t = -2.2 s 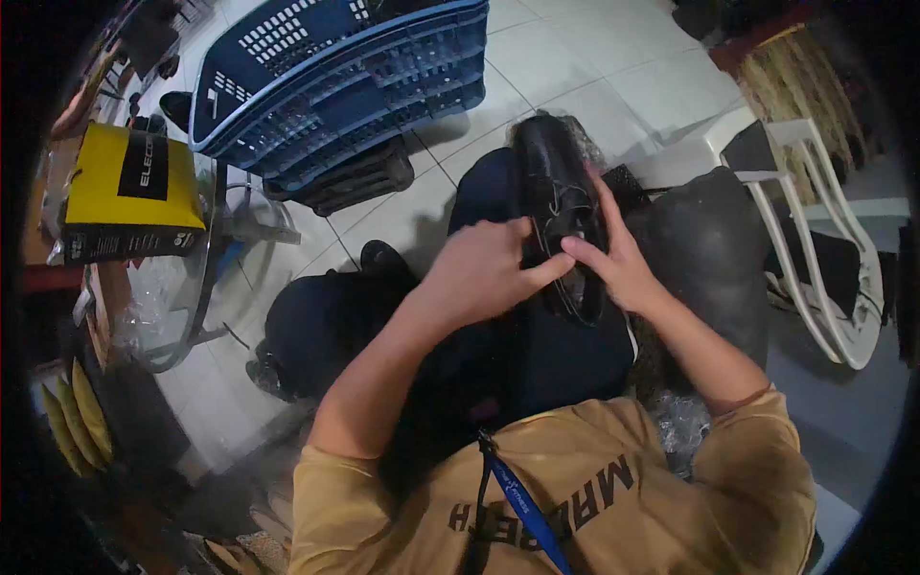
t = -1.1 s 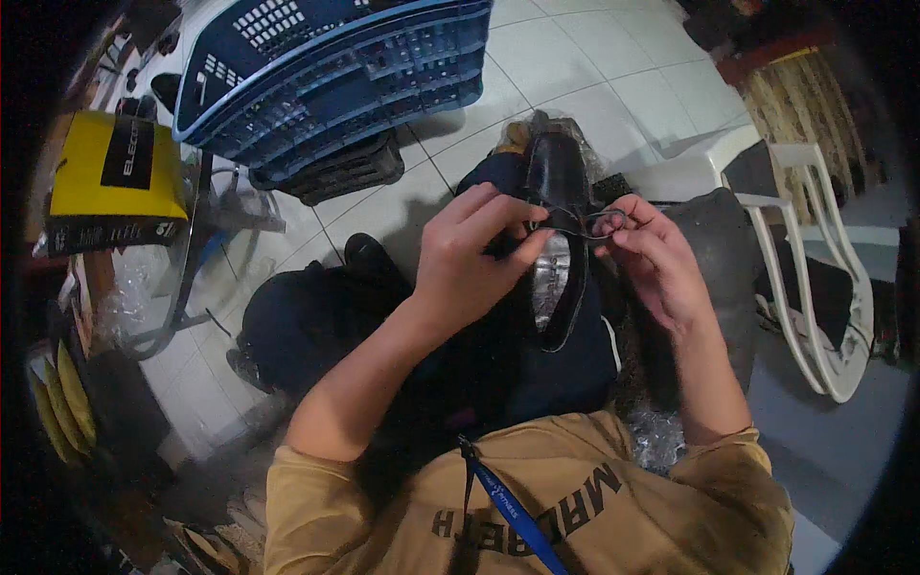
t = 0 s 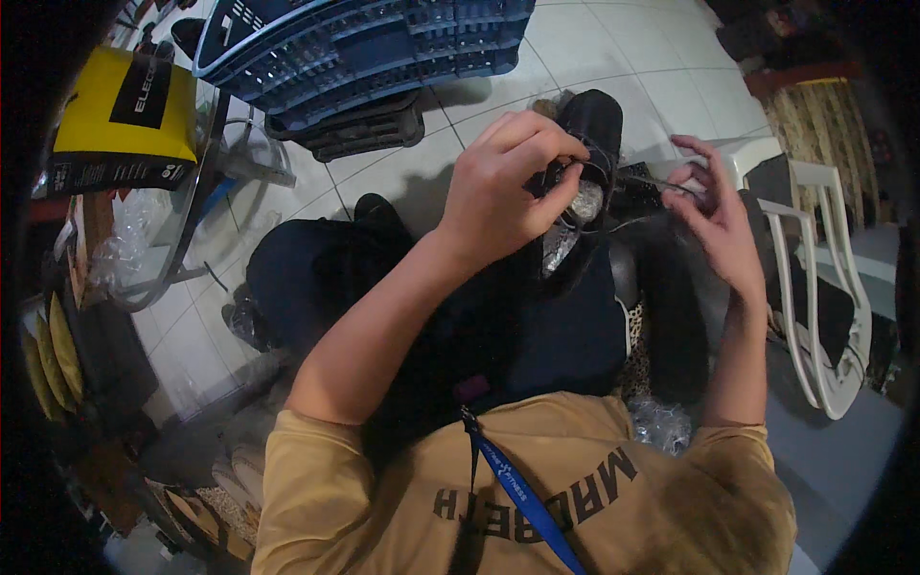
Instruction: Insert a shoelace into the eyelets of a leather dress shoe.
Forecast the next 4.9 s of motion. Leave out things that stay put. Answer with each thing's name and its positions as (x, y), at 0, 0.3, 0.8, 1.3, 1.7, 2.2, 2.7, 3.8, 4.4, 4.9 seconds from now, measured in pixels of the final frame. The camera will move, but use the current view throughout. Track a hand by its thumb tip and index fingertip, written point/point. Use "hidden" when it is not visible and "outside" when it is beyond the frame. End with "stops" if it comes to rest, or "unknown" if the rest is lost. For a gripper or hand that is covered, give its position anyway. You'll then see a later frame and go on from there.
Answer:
black leather dress shoe: (581, 187) (582, 187) (577, 187) (581, 190) (582, 183) (597, 192) (607, 194) (612, 191) (612, 191) (591, 201)
black shoelace: (632, 187) (600, 162) (588, 210) (589, 210) (566, 176) (505, 164) (483, 146) (577, 159) (517, 154) (587, 182)
crumpled plastic shoe stuffing: (585, 200) (588, 199) (686, 248) hidden hidden hidden hidden hidden hidden hidden
left hand: (567, 167)/(578, 151) (567, 171)/(586, 149) (546, 161)/(560, 136) (554, 159)/(567, 133) (538, 176)/(543, 135) (406, 165)/(382, 166) (366, 135)/(384, 73) (366, 68)/(389, 45) (350, 107)/(368, 118) (545, 167)/(537, 139)
right hand: (668, 198)/(673, 142) (609, 216)/(622, 174) (649, 265)/(689, 238) (648, 299)/(652, 264) (611, 215)/(618, 153) (633, 212)/(635, 160) (634, 213)/(632, 174) (696, 243)/(641, 225) (664, 232)/(684, 176) (614, 225)/(620, 159)

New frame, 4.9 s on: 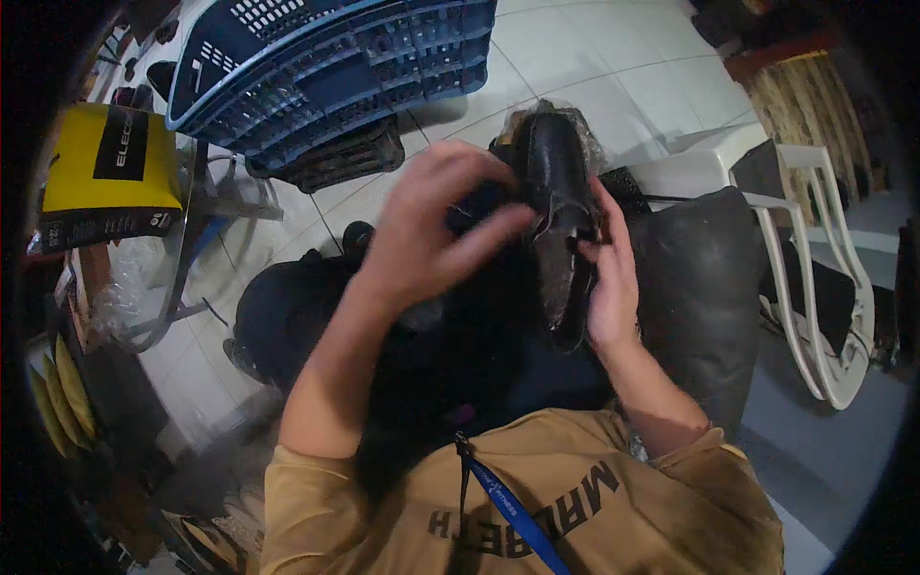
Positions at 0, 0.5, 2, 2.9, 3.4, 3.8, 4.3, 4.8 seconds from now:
black leather dress shoe: (561, 223) (550, 226) (549, 227) (545, 233) (543, 234) (525, 234) (528, 244) (541, 241)
black shoelace: (558, 201) (551, 204) (550, 203) (551, 207) (542, 206) (497, 101) (560, 188) (566, 209)
left hand: (507, 195)/(496, 168) (530, 242)/(512, 211) (513, 219)/(514, 201) (523, 235)/(511, 211) (519, 224)/(519, 176) (357, 127)/(411, 83) (528, 221)/(525, 204) (534, 210)/(534, 194)
right hand: (589, 244)/(591, 172) (587, 228)/(589, 200) (586, 221)/(594, 205) (593, 225)/(599, 210) (534, 232)/(538, 182) (590, 141)/(534, 177) (594, 126)/(532, 145) (579, 226)/(591, 218)

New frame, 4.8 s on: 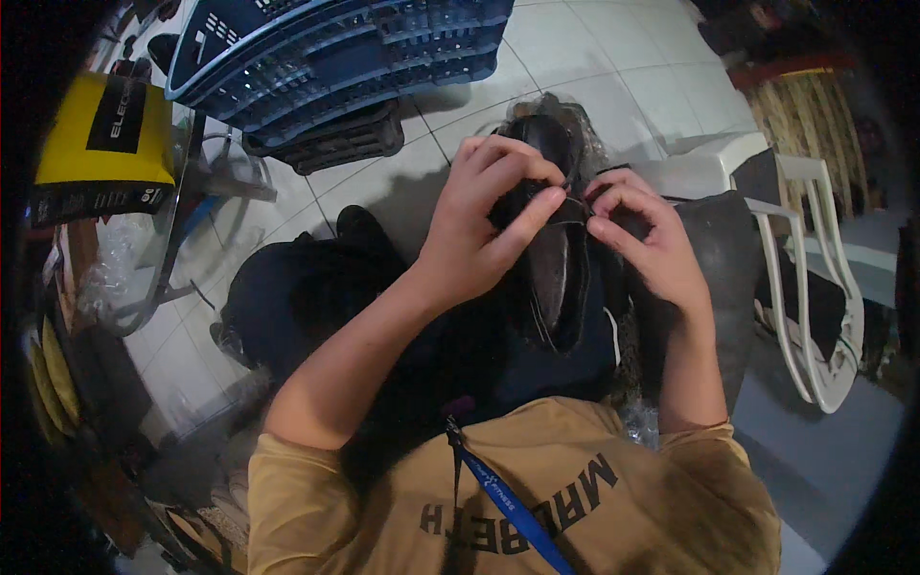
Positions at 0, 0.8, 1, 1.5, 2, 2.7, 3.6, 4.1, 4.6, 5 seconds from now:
black shoelace: (576, 201) (534, 181) (523, 177) (516, 179) (519, 181) (519, 169) (524, 148) (528, 145) (588, 164) (592, 163)
left hand: (548, 199)/(550, 183) (529, 199)/(533, 184) (531, 191)/(533, 175) (537, 196)/(540, 180) (545, 201)/(548, 176) (542, 185)/(543, 165) (548, 166)/(548, 153) (537, 158)/(542, 149) (355, 75)/(276, 57) (540, 197)/(545, 160)
right hand: (591, 218)/(602, 211) (327, 179)/(389, 124) (553, 54)/(539, 53) (574, 213)/(573, 190) (567, 196)/(575, 186) (570, 158)/(565, 146) (585, 159)/(580, 145) (553, 187)/(569, 150) (564, 176)/(583, 151) (564, 176)/(582, 152)

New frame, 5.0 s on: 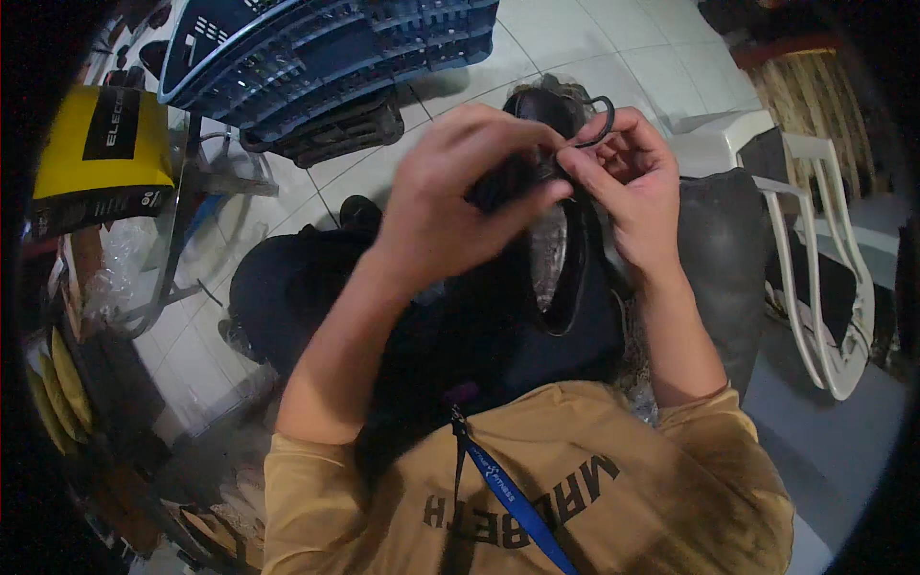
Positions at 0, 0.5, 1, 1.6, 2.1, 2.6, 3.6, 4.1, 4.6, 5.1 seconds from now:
black leather dress shoe: (556, 213) (550, 204) (543, 202) (536, 199) (520, 181) (544, 196) stops
black shoelace: (592, 138) (586, 144) (590, 145) (575, 140) (578, 166) (580, 134) (641, 138) (601, 147) (571, 146) (572, 149)
left hand: (540, 176)/(543, 136) (553, 168)/(552, 134) (546, 159)/(556, 129) (538, 157)/(544, 138) (524, 127)/(519, 109) (549, 154)/(546, 139) (544, 163)/(539, 147) (549, 165)/(543, 147) stops
right hand: (564, 153)/(582, 127) (593, 157)/(597, 134) (588, 160)/(589, 138) (573, 159)/(585, 152) (635, 288)/(646, 275) (610, 132)/(592, 91) (737, 145)/(738, 123) (652, 167)/(658, 121) (613, 167)/(594, 125) (601, 168)/(596, 139)

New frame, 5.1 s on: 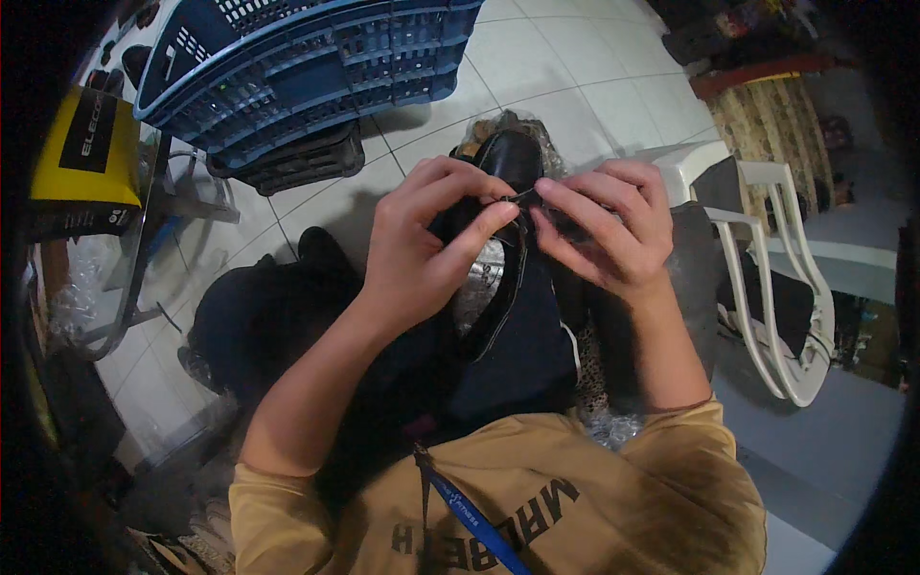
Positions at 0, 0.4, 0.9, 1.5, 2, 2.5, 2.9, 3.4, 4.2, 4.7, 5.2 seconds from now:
black shoelace: (525, 194) (527, 187) (564, 166) (606, 160) (609, 160) (611, 159) (624, 156) (633, 156) (592, 203) (580, 174) (573, 173)
right hand: (552, 211)/(548, 185) (558, 193)/(549, 163) (613, 150)/(612, 128) (682, 137)/(687, 120) (691, 133)/(700, 122) (703, 130)/(710, 117) (723, 129)/(727, 114) (741, 122)/(749, 110) (526, 170)/(530, 151) (513, 180)/(522, 170) (522, 176)/(523, 176)

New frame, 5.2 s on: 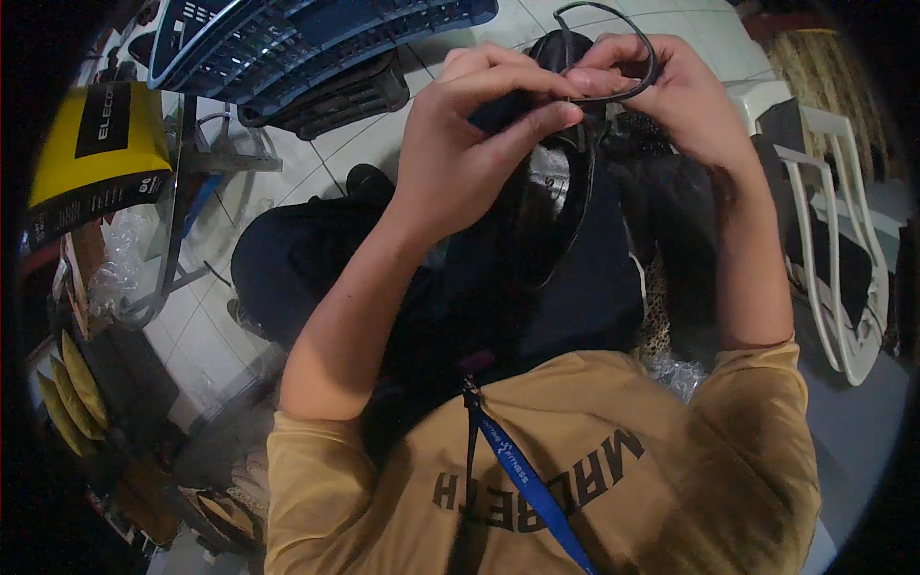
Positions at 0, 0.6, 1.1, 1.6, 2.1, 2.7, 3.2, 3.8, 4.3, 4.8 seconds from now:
black leather dress shoe: (555, 155) (558, 152) (557, 131) (561, 124) (560, 119) (555, 123) stops
black shoelace: (640, 83) (639, 86) (579, 22) (598, 166) (586, 145) (594, 160) (628, 110) outside (564, 33) (627, 98)
left hand: (560, 118)/(560, 96) (567, 116)/(565, 98) (549, 63)/(542, 57) (548, 69)/(542, 54) (554, 87)/(545, 69) (547, 81)/(545, 58) (556, 95)/(543, 62) (535, 76)/(530, 65) (541, 67)/(541, 58) (540, 72)/(534, 58)
right hand: (583, 86)/(583, 88) (618, 125)/(631, 105) (593, 130)/(588, 102) (681, 373)/(667, 348) (578, 70)/(555, 42) (580, 134)/(562, 102) (591, 55)/(578, 33) outside (598, 95)/(603, 91) (739, 157)/(728, 146)

